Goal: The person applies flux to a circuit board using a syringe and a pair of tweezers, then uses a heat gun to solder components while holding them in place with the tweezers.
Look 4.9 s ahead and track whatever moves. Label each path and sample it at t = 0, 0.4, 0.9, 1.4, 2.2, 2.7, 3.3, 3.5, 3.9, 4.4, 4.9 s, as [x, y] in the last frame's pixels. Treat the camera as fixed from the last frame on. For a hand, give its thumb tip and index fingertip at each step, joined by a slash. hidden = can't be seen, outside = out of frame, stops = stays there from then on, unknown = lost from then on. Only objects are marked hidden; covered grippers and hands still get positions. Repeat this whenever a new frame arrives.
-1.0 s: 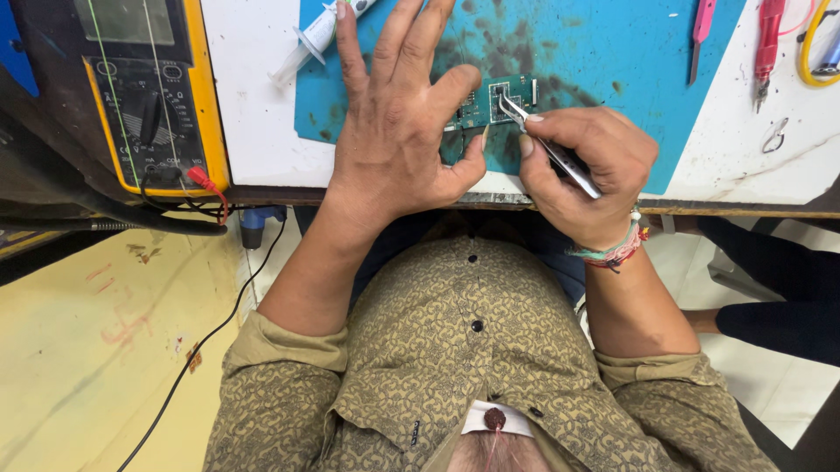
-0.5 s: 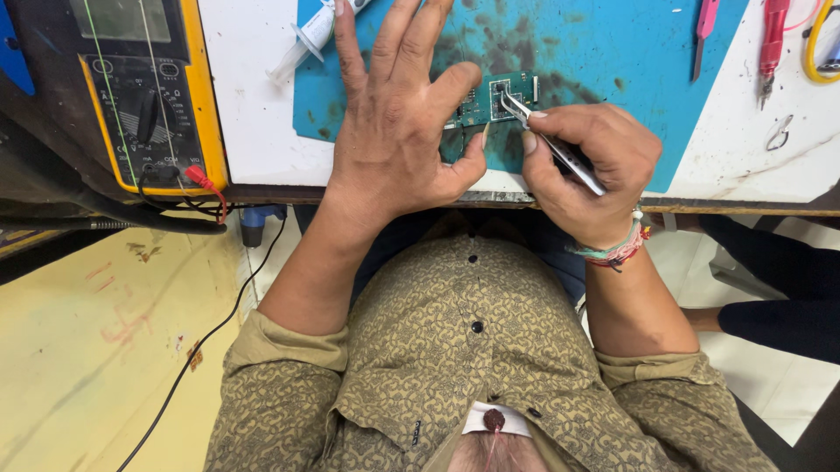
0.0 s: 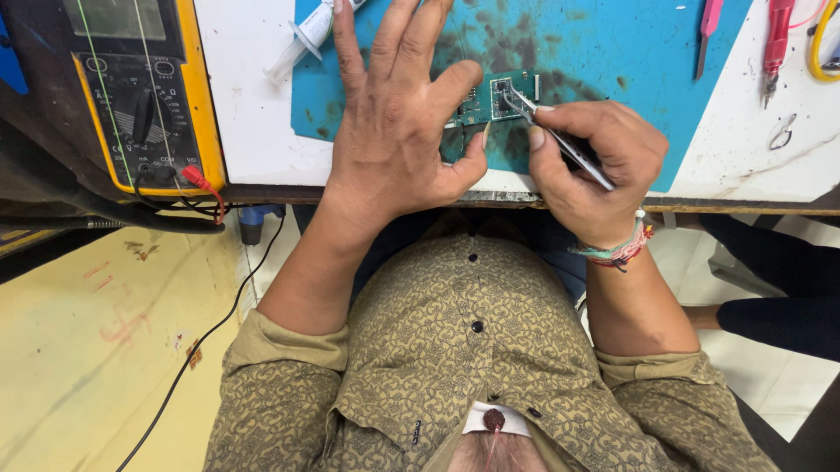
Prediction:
curved perforated metal tweezers: [560, 140] [556, 138] [558, 141] [554, 141] [563, 145] [561, 146] [561, 145] [566, 148] [555, 151] [554, 154] [613, 102]
right hand: [537, 129]/[545, 116] [534, 119]/[540, 109] [537, 123]/[545, 112] [532, 121]/[539, 111] [539, 122]/[545, 112] [537, 122]/[545, 111] [540, 123]/[546, 110] [543, 126]/[550, 116] [534, 128]/[539, 118] [534, 132]/[535, 122] [575, 101]/[590, 70]

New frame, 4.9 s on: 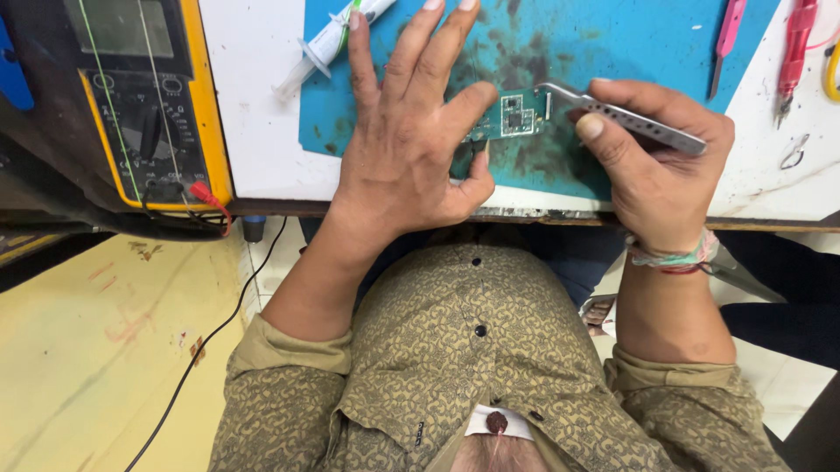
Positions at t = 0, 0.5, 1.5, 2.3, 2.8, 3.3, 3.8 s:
curved perforated metal tweezers: [621, 118] [599, 133] [594, 147] [630, 12] stops
small green circuit board: [500, 117] [496, 125] [496, 130] [503, 92] stops
left hand: [482, 158]/[483, 103] [469, 155]/[482, 104] [476, 154]/[477, 109] [465, 134]/[480, 111] [477, 147]/[478, 124] [491, 117]/[485, 98] [490, 115]/[482, 97]
right hand: [584, 122]/[599, 91] [558, 121]/[569, 100] [560, 125]/[572, 101] [645, 63]/[706, 21] outside [818, 100]/[795, 111] unknown

